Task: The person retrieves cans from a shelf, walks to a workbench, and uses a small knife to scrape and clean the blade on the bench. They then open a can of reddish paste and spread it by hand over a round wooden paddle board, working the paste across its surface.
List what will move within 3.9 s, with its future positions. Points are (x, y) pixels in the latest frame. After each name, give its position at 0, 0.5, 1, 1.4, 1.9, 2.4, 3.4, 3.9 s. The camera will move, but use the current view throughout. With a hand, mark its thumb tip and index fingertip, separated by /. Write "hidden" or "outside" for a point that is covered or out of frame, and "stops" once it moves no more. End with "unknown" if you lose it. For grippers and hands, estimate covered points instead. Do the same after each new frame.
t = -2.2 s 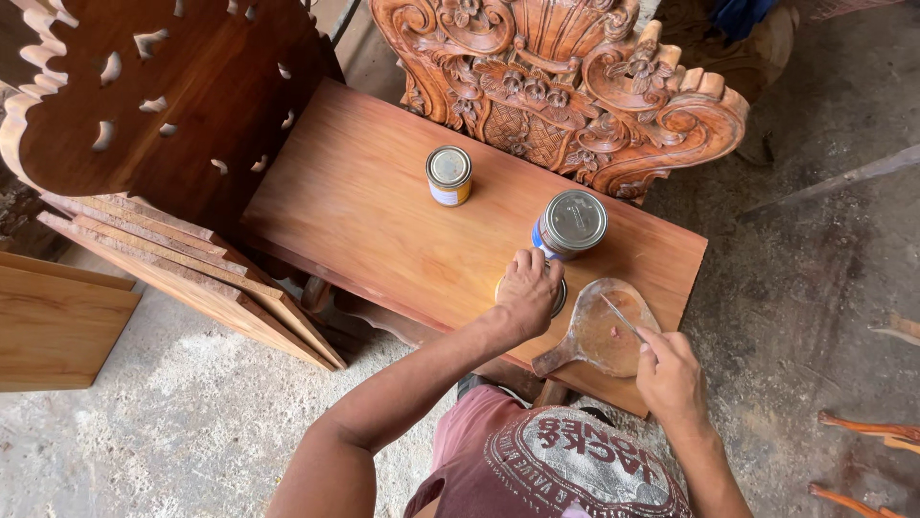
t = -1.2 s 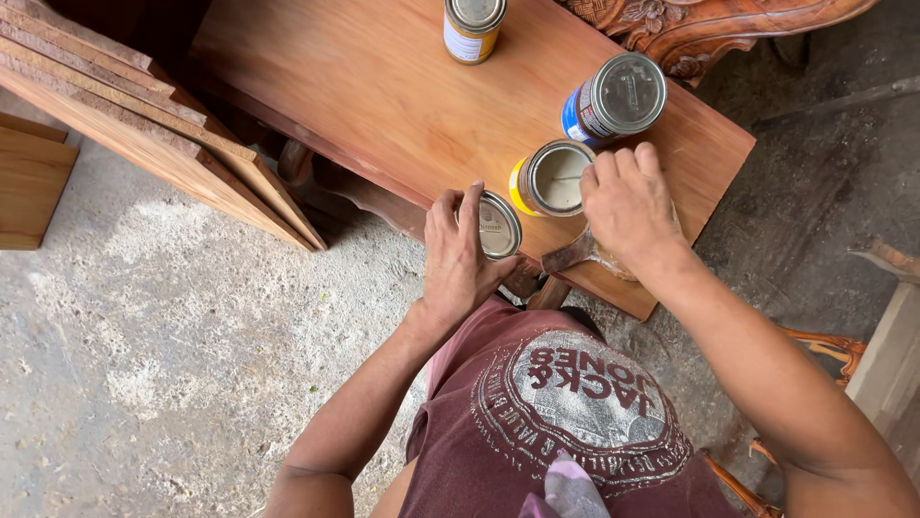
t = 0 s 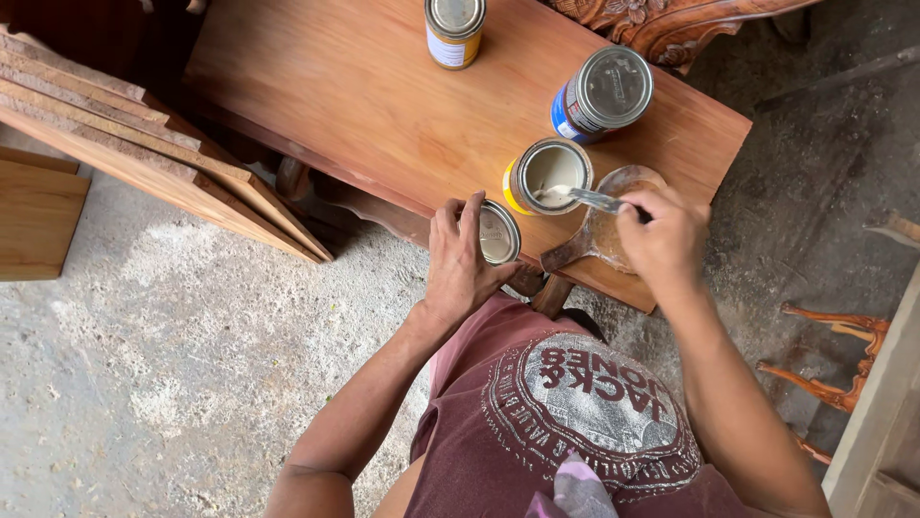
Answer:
round metal can lid: (489, 233) (490, 228) (550, 182) (543, 181) (561, 175) (555, 177) (553, 162) (553, 162)
small metal knife: (594, 200) (595, 223) (655, 258) (643, 249) (636, 253) (640, 253) (636, 256) (647, 247)
left hand: (515, 269)/(478, 191) (513, 263)/(469, 184) (552, 227)/(541, 136) (545, 227)/(527, 133) (553, 225)/(557, 133) (542, 224)/(563, 139) (594, 238)/(596, 179) (560, 264)/(556, 240)
right hand: (627, 207)/(626, 198) (626, 234)/(626, 227) (673, 281)/(671, 268) (653, 274)/(654, 257) (652, 278)/(647, 260) (654, 277)/(653, 263) (653, 275)/(648, 256) (658, 278)/(651, 251)

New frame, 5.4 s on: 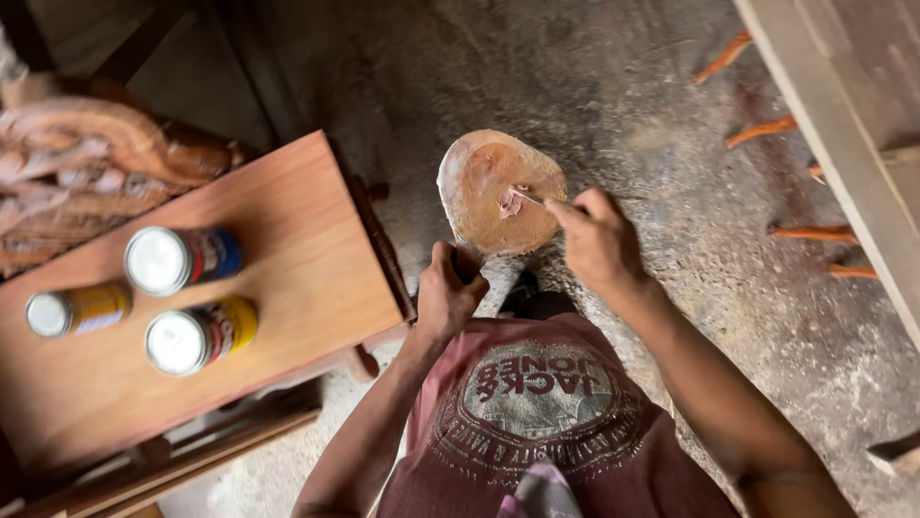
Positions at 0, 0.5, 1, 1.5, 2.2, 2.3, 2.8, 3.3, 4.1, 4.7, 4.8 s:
small metal knife: (536, 201) (651, 129) outside outside outside outside outside outside outside outside outside
round wooden paddle board: (499, 194) (612, 105) outside outside outside outside outside outside outside outside outside
left hand: (476, 274)/(456, 265) (577, 180)/(557, 166) outside outside outside outside outside outside outside stops
right hand: (564, 218)/(552, 208) (687, 159)/(670, 133) outside outside outside outside outside outside outside outside outside

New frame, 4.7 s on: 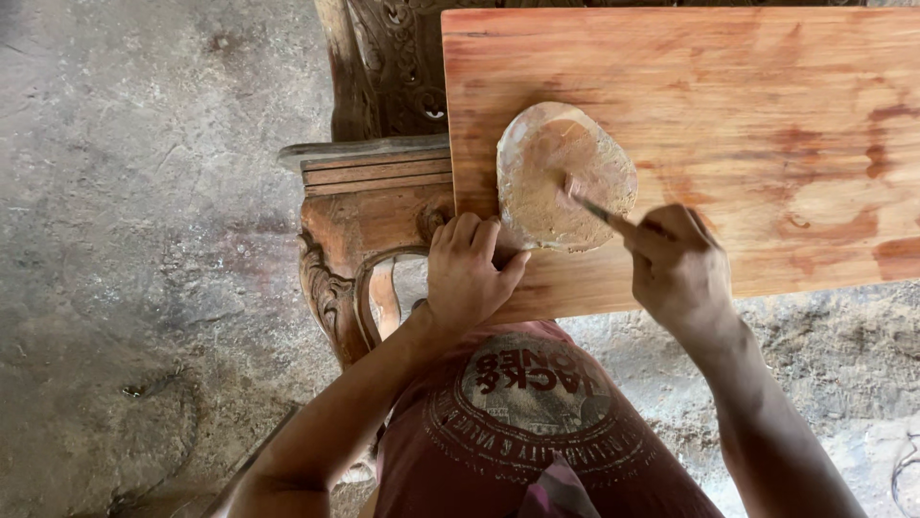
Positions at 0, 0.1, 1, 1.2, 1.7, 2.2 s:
small metal knife: (594, 209) (585, 196) (586, 205) (598, 192) (610, 195) (611, 194)
right hand: (620, 235)/(604, 227) (618, 226)/(606, 220) (632, 212)/(610, 205) (637, 203)/(621, 205) (639, 210)/(617, 203) (633, 213)/(611, 206)

